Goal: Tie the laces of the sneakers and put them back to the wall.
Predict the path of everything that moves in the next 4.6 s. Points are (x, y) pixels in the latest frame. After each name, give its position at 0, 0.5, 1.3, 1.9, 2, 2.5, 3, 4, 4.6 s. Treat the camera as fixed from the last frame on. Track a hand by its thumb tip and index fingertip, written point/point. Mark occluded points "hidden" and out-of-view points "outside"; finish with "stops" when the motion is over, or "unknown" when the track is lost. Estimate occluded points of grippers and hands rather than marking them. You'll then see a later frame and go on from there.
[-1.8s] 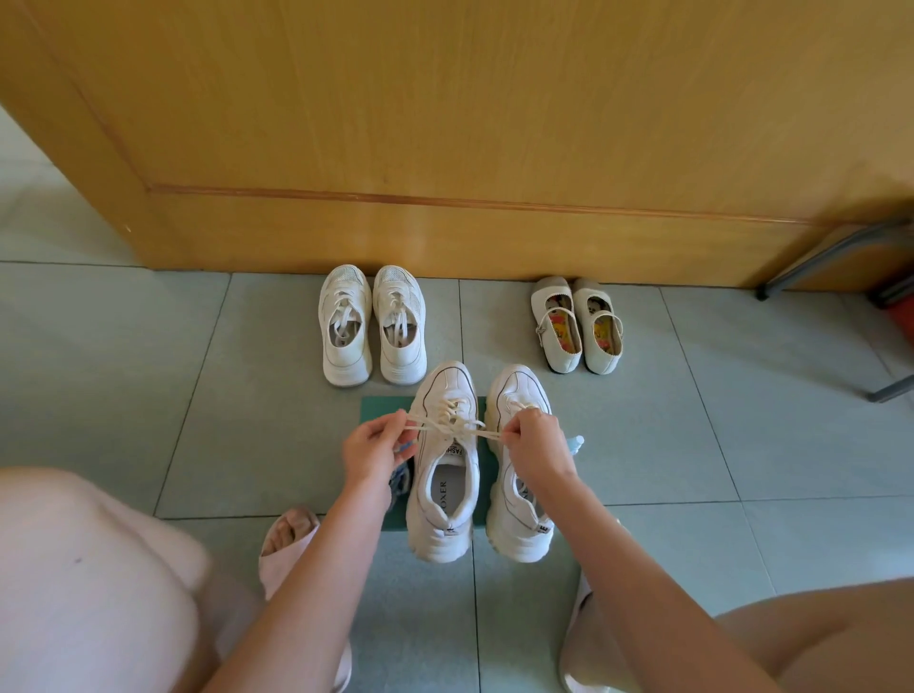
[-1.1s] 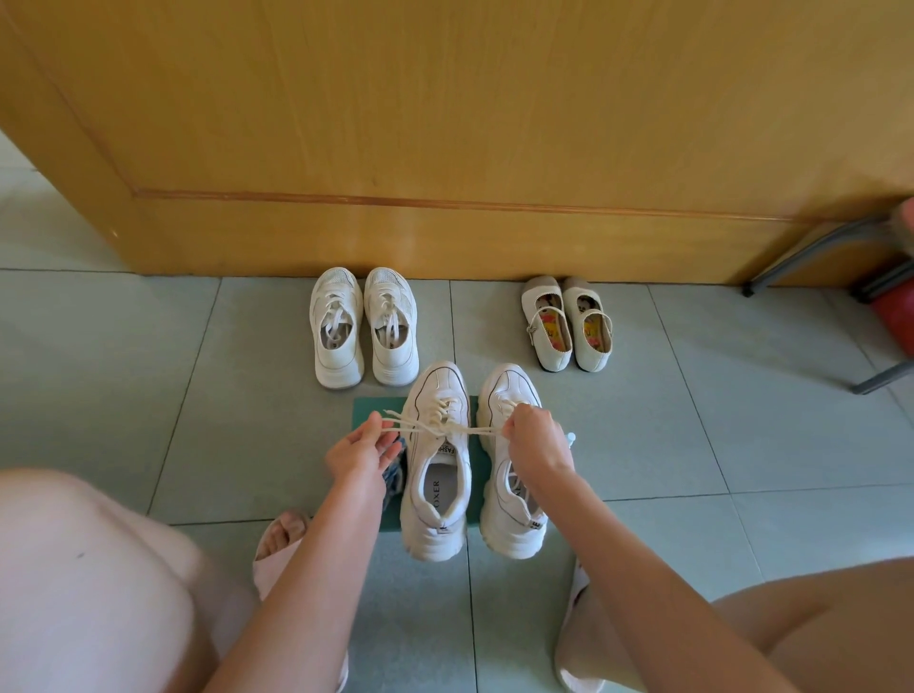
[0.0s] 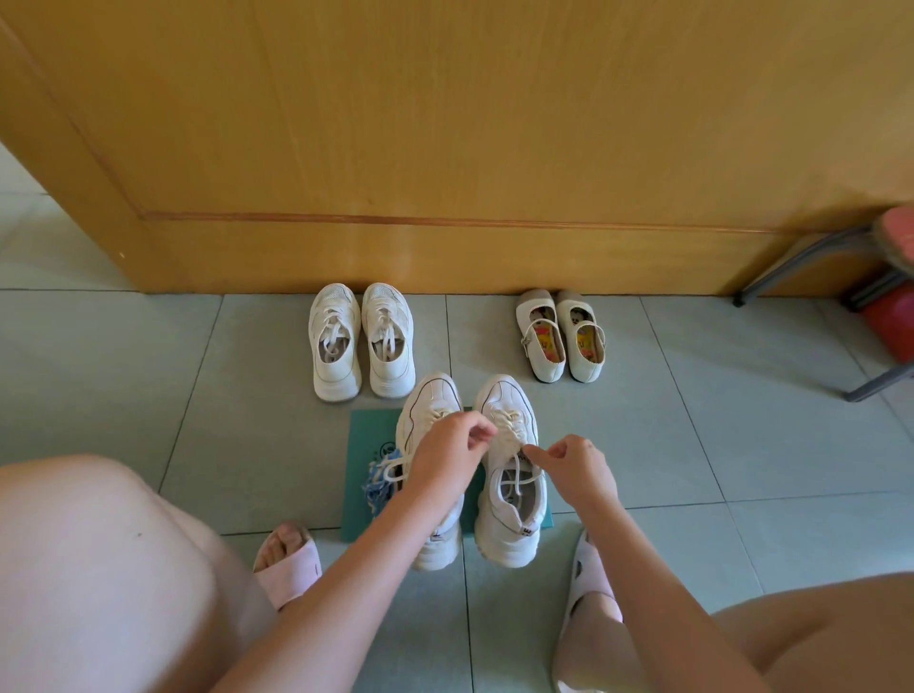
left hand: (487, 436)/(496, 427) (523, 452)/(524, 442) (517, 384)/(527, 388) (548, 404)/(545, 411) (537, 399)/(539, 409) (525, 385)/(530, 402) (530, 401)/(532, 403) (512, 397)/(513, 394) (521, 406)/(516, 401)
right hand: (525, 445)/(548, 466) (544, 429)/(541, 438) (548, 392)/(556, 414) (530, 370)/(534, 374) (534, 365)/(539, 365) (526, 402)/(531, 394) (535, 444)/(536, 458) (529, 429)/(521, 442) (552, 427)/(527, 415)

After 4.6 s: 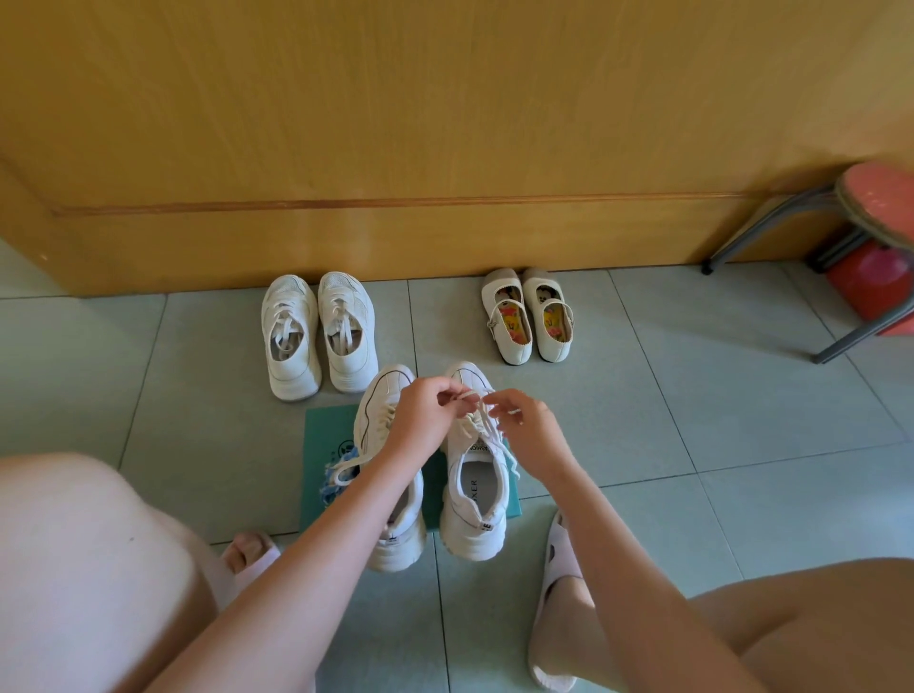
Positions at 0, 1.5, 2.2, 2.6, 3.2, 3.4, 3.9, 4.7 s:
left hand: (477, 396)/(472, 391) (476, 392)/(471, 391) (469, 392)/(464, 400) (424, 408)/(405, 396) (449, 422)/(435, 432) (449, 406)/(431, 435) (460, 396)/(482, 405) (483, 396)/(490, 425)
right hand: (511, 415)/(486, 404) (556, 371)/(563, 395) (505, 410)/(502, 406) (519, 424)/(522, 432) (523, 435)/(528, 443) (522, 440)/(524, 447) (497, 415)/(502, 414) (484, 409)/(485, 400)

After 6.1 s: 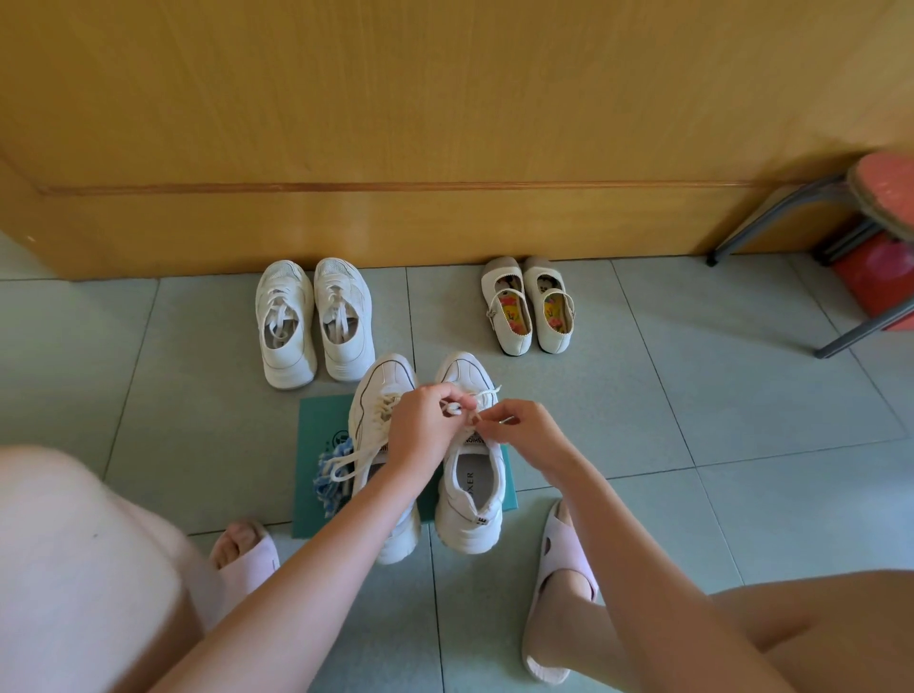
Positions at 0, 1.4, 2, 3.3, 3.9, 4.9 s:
white left sneaker with black piping: (376, 440) (376, 440) (376, 440) (385, 442) (385, 437) (390, 427)
white right sneaker with black piping: (470, 454) (468, 454) (467, 454) (463, 440) (464, 437) (466, 431)
left hand: (473, 407)/(474, 403) (420, 408)/(428, 418) (412, 403)/(421, 422) (411, 440)/(357, 406) (412, 450)/(361, 416) (430, 446)/(361, 420)
right hand: (475, 421)/(473, 421) (533, 418)/(525, 422) (526, 428)/(523, 433) (434, 437)/(501, 401) (452, 445)/(489, 440) (446, 444)/(494, 424)

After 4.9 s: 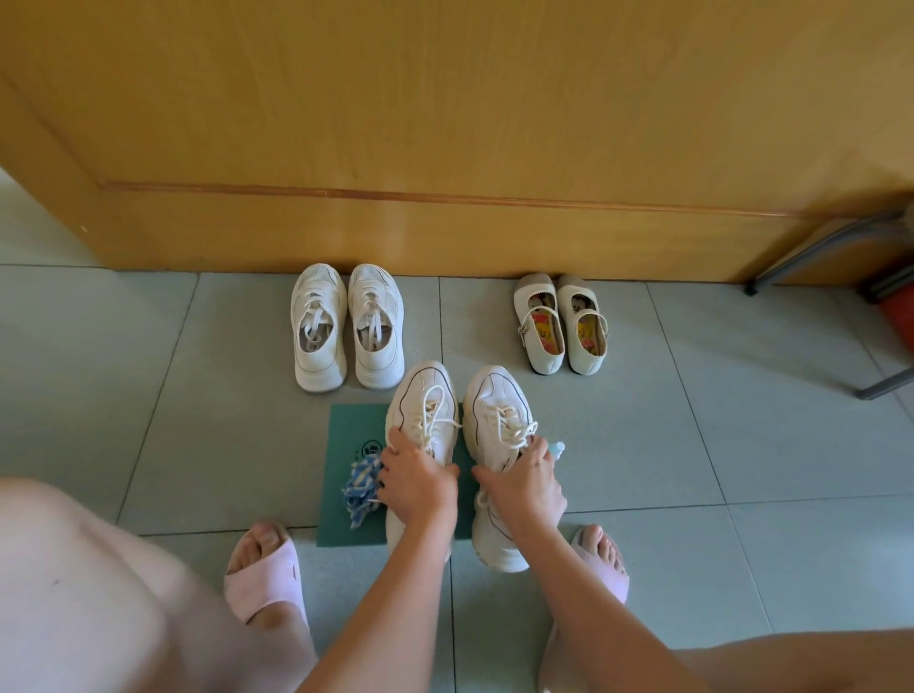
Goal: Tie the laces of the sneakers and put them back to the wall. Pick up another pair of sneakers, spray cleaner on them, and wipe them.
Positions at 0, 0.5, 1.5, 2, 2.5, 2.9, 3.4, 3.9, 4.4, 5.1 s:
white left sneaker with black piping: (424, 443) (434, 359) (437, 302) (439, 304) (442, 317) stops
white right sneaker with black piping: (498, 451) (510, 386) (485, 304) (487, 307) (491, 315) stops
white mesh-toe left sneaker: (318, 327) (318, 327) (318, 327) (318, 327) (318, 327) (323, 323) (320, 323) (326, 277) (423, 374) (430, 447)
white mesh-toe right sneaker: (376, 326) (376, 326) (376, 326) (376, 326) (376, 326) (374, 320) (376, 320) (399, 287) (500, 378) (505, 450)
left hand: (461, 464)/(394, 432) (453, 375)/(401, 349) (458, 310)/(419, 305) (463, 314)/(421, 304) (417, 261)/(397, 258) (340, 299)/(290, 288) (340, 326)/(297, 310) (341, 277)/(299, 260) (449, 389)/(393, 364) (464, 468)/(399, 440)
right hand: (478, 465)/(528, 447) (505, 397)/(537, 392) (481, 312)/(503, 311) (478, 312)/(506, 312) (462, 268)/(482, 249) (352, 312)/(400, 289) (356, 329)/(396, 299) (382, 288)/(424, 259) (488, 390)/(537, 351) (489, 472)/(538, 431)

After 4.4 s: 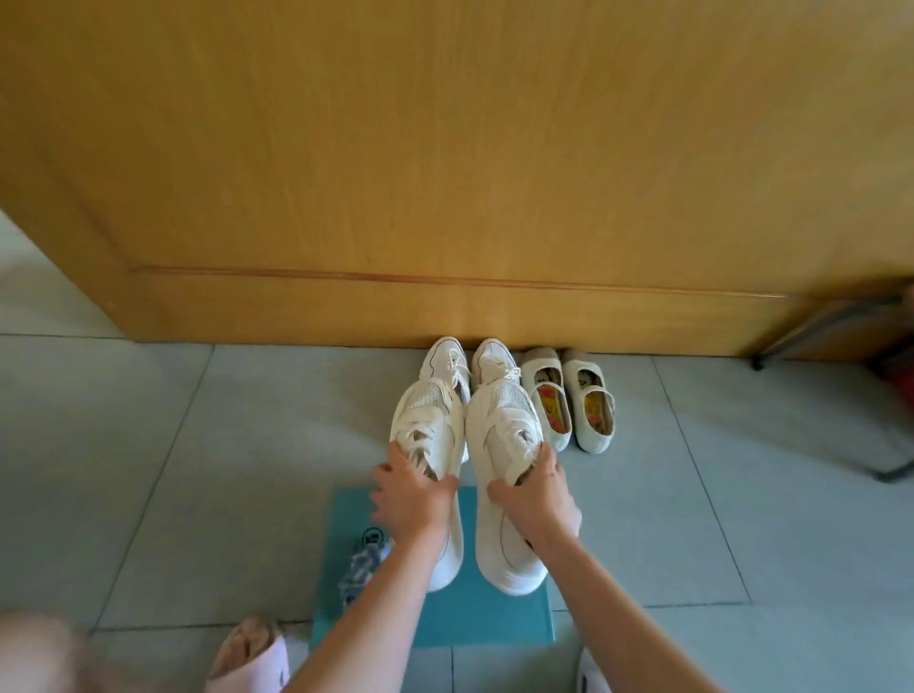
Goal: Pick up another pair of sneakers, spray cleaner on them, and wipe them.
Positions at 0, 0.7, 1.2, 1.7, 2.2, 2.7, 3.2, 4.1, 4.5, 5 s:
white mesh-toe left sneaker: (427, 460) (433, 539) (428, 542) (439, 554) (438, 553) (436, 563) stops
white mesh-toe right sneaker: (506, 466) (510, 543) (507, 548) (511, 567) stops
small clear spray bottle: (558, 539) (558, 539) (558, 539) (558, 539) (562, 535) (507, 414) (519, 429) (493, 446) (515, 435) (559, 479)
left hand: (453, 479)/(397, 450) (468, 565)/(400, 531) (467, 565)/(398, 533) (458, 520)/(429, 481) (445, 522)/(408, 484) (490, 448)/(473, 414) (482, 464)/(484, 464) (404, 467)/(416, 467) (400, 474)/(408, 473) (436, 509)/(399, 488)
right hand: (493, 482)/(543, 440) (494, 571)/(545, 524) (482, 567)/(541, 527) (566, 547)/(590, 528) (561, 540)/(559, 531) (516, 400)/(505, 400) (522, 410)/(501, 415) (477, 424)/(510, 446) (496, 417)/(520, 447) (541, 446)/(546, 481)

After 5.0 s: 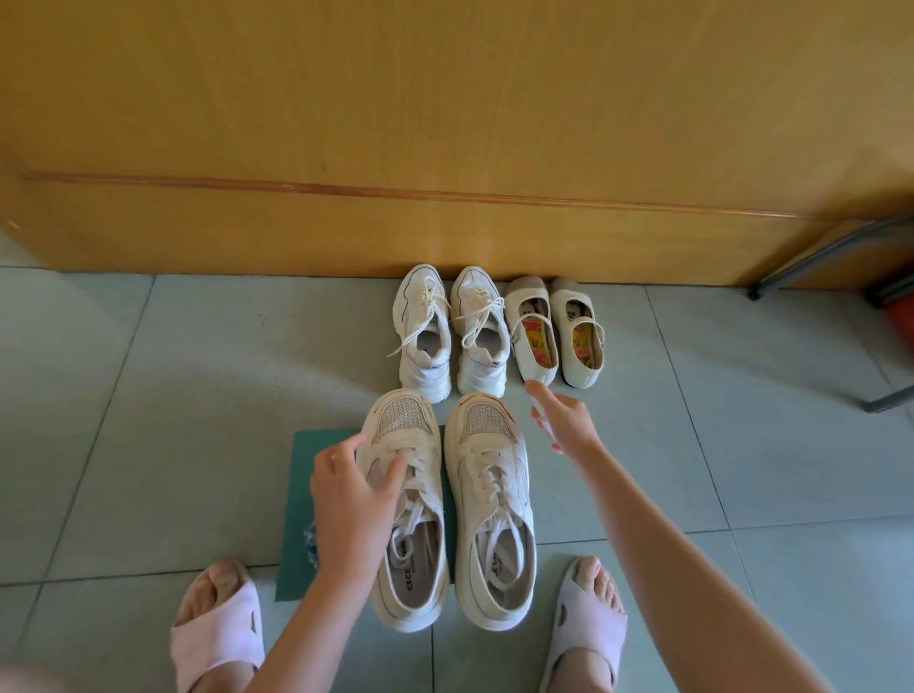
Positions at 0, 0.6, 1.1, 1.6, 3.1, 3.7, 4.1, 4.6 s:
small clear spray bottle: (544, 416) (550, 416) (520, 377) (427, 361) (447, 373) (460, 374) (504, 351) (555, 499)
blue checkered cloth: (311, 543) (311, 543) (311, 543) (311, 543) (311, 543) (311, 543) (322, 535) (334, 525)
left hand: (406, 451)/(365, 430) (422, 469)/(378, 448) (419, 468)/(379, 452) (417, 465)/(375, 453) (411, 466)/(371, 454) (400, 472)/(375, 455) (374, 460)/(363, 458) (358, 531)/(333, 503)
right hand: (525, 381)/(530, 419) (534, 377)/(533, 413) (504, 361)/(519, 393) (409, 348)/(435, 373) (429, 357)/(455, 383) (432, 371)/(458, 389) (483, 347)/(495, 350) (545, 496)/(549, 481)

